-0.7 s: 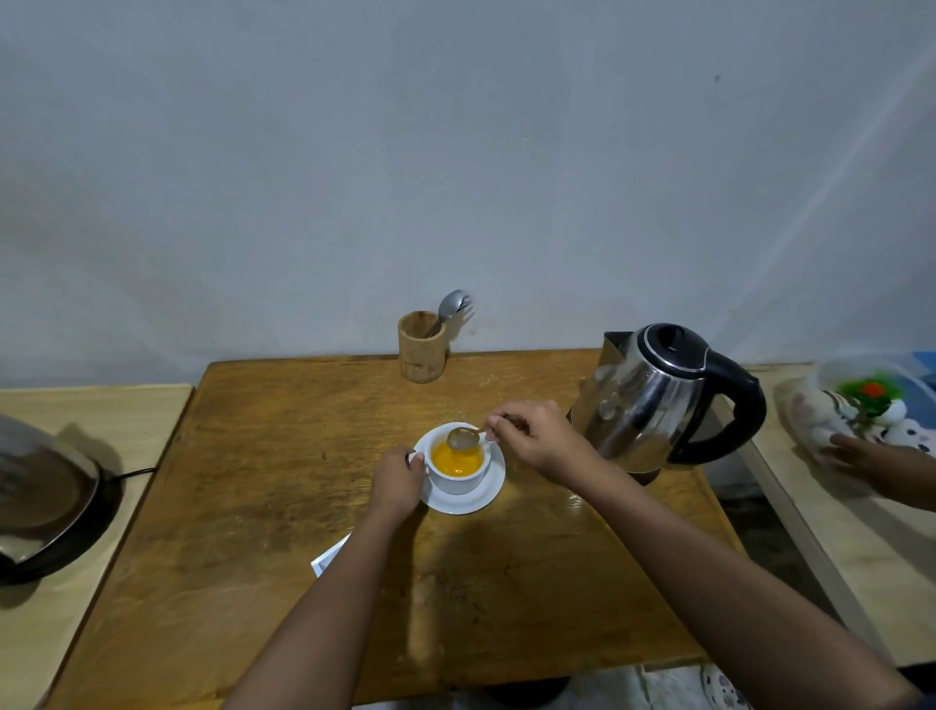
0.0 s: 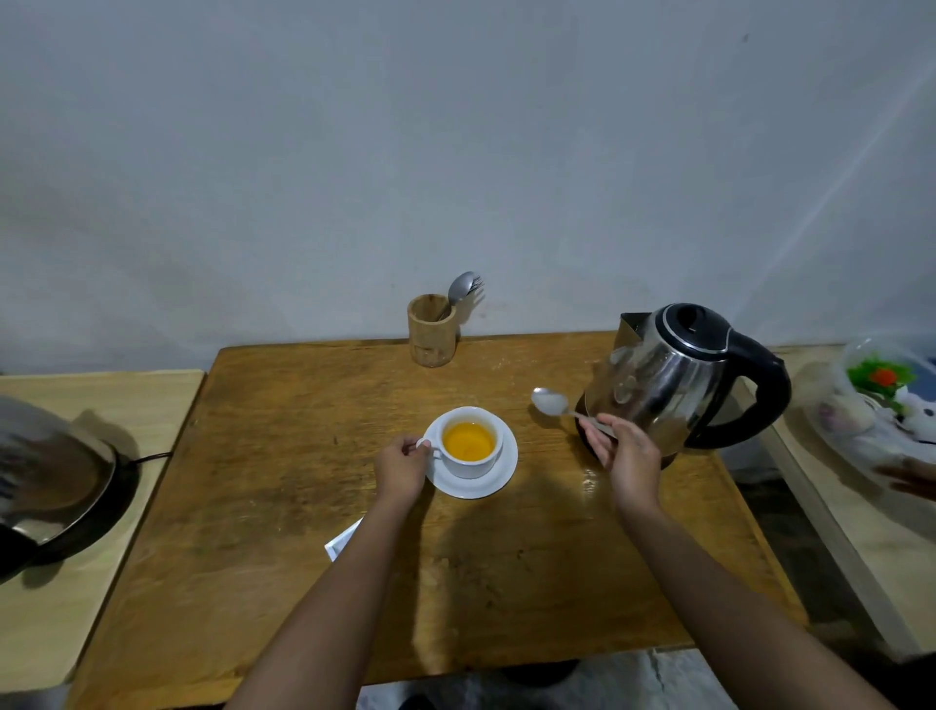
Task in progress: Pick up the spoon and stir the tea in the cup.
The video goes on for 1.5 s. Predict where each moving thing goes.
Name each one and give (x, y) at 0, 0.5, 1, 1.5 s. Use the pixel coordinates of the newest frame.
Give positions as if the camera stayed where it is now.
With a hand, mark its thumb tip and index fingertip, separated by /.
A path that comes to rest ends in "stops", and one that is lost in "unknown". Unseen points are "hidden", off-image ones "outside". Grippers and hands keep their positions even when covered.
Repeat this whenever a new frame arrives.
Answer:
long metal spoon: (579, 417) (556, 470) (550, 475) (549, 476)
right hand: (614, 425)/(595, 416) (574, 498)/(571, 497) (556, 501)/(556, 505) (560, 500)/(560, 507)

